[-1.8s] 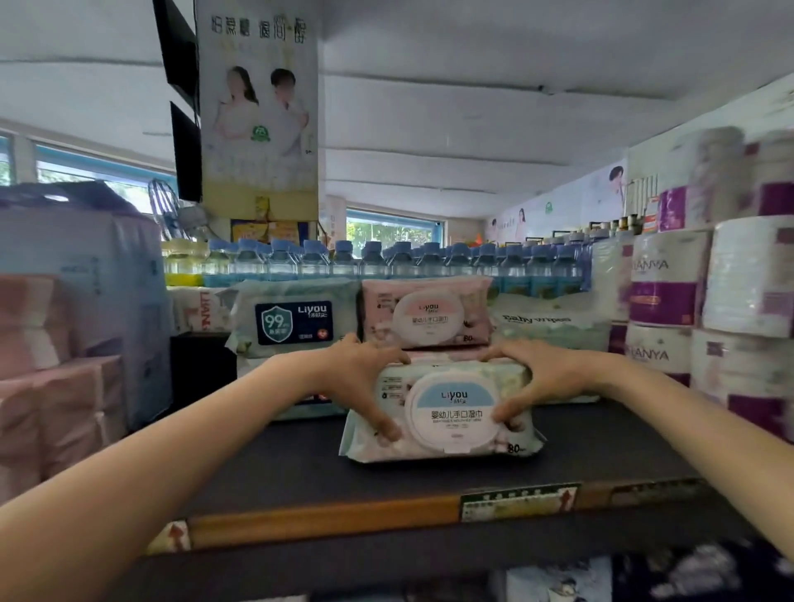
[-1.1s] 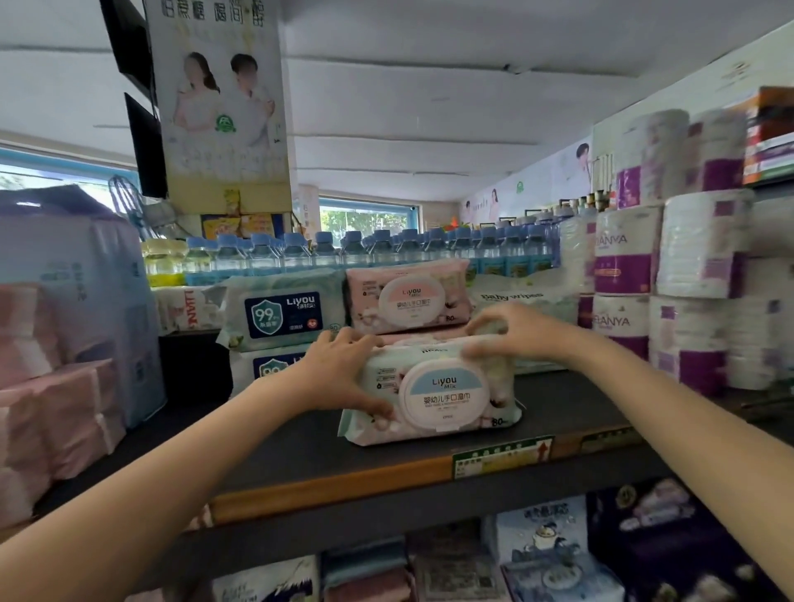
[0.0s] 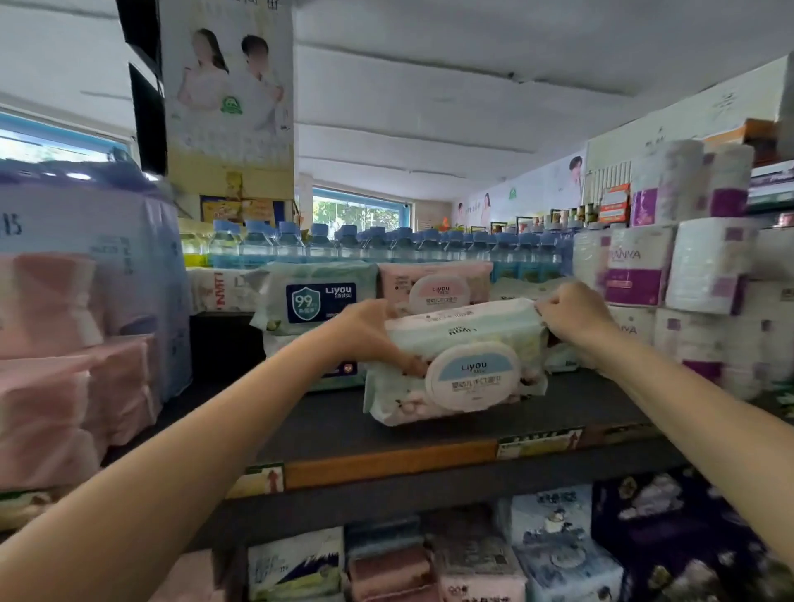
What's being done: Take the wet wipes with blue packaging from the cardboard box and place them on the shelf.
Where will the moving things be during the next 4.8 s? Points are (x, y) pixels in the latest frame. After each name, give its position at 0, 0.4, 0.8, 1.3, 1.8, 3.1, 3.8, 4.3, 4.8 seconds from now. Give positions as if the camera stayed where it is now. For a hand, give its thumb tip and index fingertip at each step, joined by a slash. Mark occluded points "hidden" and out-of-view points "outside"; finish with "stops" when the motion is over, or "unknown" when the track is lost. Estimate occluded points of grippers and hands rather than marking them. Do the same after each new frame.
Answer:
pale green wipes pack with oval lid: (457, 361) (301, 404) stops
teal wipes pack with navy 99 label: hidden hidden hidden hidden hidden hidden hidden outside (616, 220)
left hand: (429, 368)/(411, 321) (270, 399)/(269, 363) (560, 361)/(559, 354) unknown
right hand: (536, 302)/(539, 323) (413, 350)/(414, 357) (555, 349)/(556, 370) unknown

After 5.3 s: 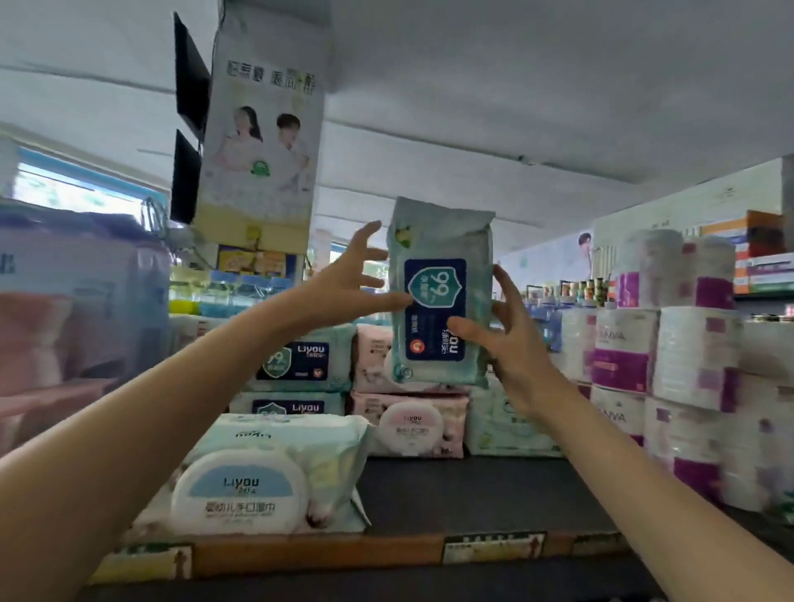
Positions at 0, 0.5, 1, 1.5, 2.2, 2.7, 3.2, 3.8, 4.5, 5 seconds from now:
teal wipes pack with navy 99 label: (438, 295) (285, 392) (312, 418) stops
left hand: (415, 297)/(388, 216) (251, 385)/(259, 305) (326, 376)/(334, 358) unknown
right hand: (449, 322)/(486, 263) (308, 410)/(289, 364) (393, 389)/(388, 387) unknown

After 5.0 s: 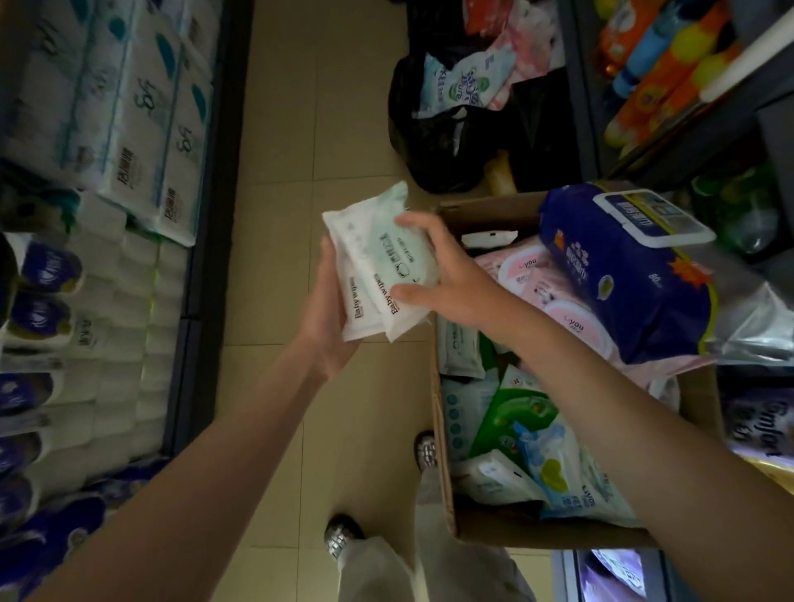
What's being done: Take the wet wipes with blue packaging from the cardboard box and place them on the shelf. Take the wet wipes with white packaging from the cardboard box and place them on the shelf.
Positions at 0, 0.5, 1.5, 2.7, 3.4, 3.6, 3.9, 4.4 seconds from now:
small white baby wipes pack: (362, 288) (353, 298) outside hidden hidden hidden hidden hidden
small white baby wipes pack: (387, 261) (366, 294) outside hidden hidden hidden hidden hidden
left hand: (335, 233)/(394, 243) (372, 300)/(366, 286) unknown
right hand: (388, 288)/(389, 222) (461, 338)/(463, 341) outside unknown

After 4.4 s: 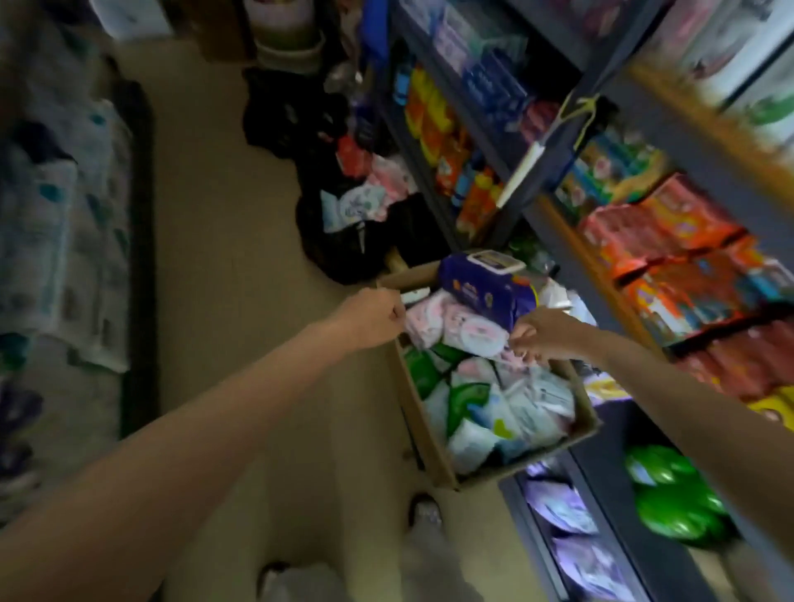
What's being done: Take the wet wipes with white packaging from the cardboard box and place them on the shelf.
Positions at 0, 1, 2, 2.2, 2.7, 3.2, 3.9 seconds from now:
small white baby wipes pack: (470, 446) (482, 420) (454, 376) (452, 387) (461, 392) (479, 402) (455, 406)
small white baby wipes pack: (552, 392) (522, 387) (503, 347) (465, 376) (474, 378) (482, 402) (459, 405)
left hand: (401, 320)/(400, 313) (482, 399)/(461, 400) (451, 359)/(446, 361) (448, 358)/(448, 359) (452, 364)/(455, 369) (475, 362)/(495, 378) (467, 390)/(461, 391)
right hand: (513, 343)/(516, 352) (525, 396)/(524, 381) (501, 337)/(507, 339) (481, 353)/(475, 362) (501, 381)/(489, 354) (487, 386)/(470, 352) (523, 422)/(528, 404)

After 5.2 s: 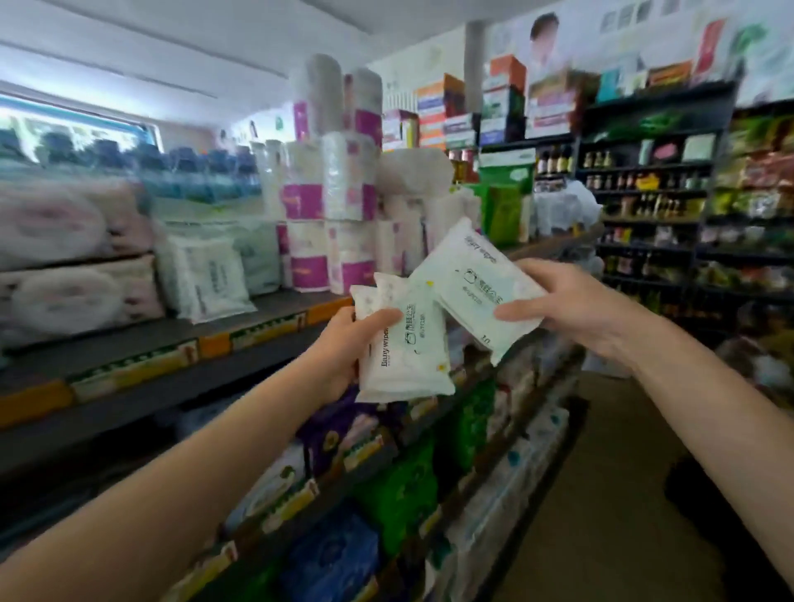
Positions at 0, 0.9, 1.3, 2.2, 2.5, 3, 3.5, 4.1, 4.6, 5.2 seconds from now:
small white baby wipes pack: (395, 344) (232, 237) (260, 240) (268, 271) stops
small white baby wipes pack: (413, 338) (254, 235) (270, 235) (273, 270) stops
small white baby wipes pack: (479, 288) (285, 229) (307, 223) (279, 270) stops
left hand: (400, 314)/(402, 318) (254, 207)/(241, 212) (273, 212)/(263, 207) (281, 221)/(283, 211) (483, 336)/(480, 331) outside outside outside outside outside
right hand: (490, 314)/(485, 274) (270, 215)/(272, 195) (285, 212)/(280, 194) (316, 229)/(306, 219) (521, 391)/(512, 383) unknown

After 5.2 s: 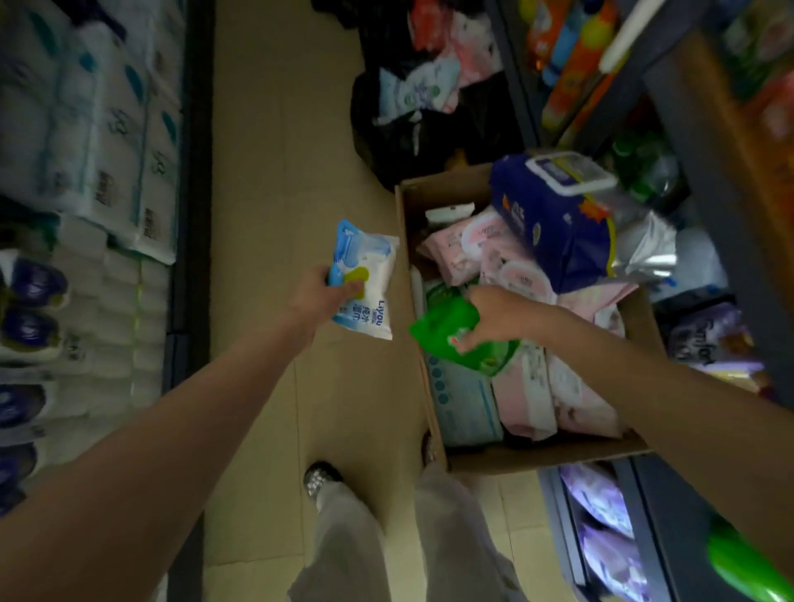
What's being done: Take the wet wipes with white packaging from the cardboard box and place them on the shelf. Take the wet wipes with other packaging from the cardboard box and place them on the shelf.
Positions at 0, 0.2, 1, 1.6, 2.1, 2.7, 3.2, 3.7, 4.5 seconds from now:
small blue and white wipes pack with yellow heart: (363, 281) (256, 229) hidden hidden hidden hidden hidden hidden hidden
small green wipes pack: (463, 335) (353, 202) hidden hidden hidden hidden hidden hidden hidden
left hand: (366, 280)/(357, 276) (255, 236)/(255, 225) unknown
right hand: (453, 349)/(456, 327) (331, 193)/(315, 173) unknown

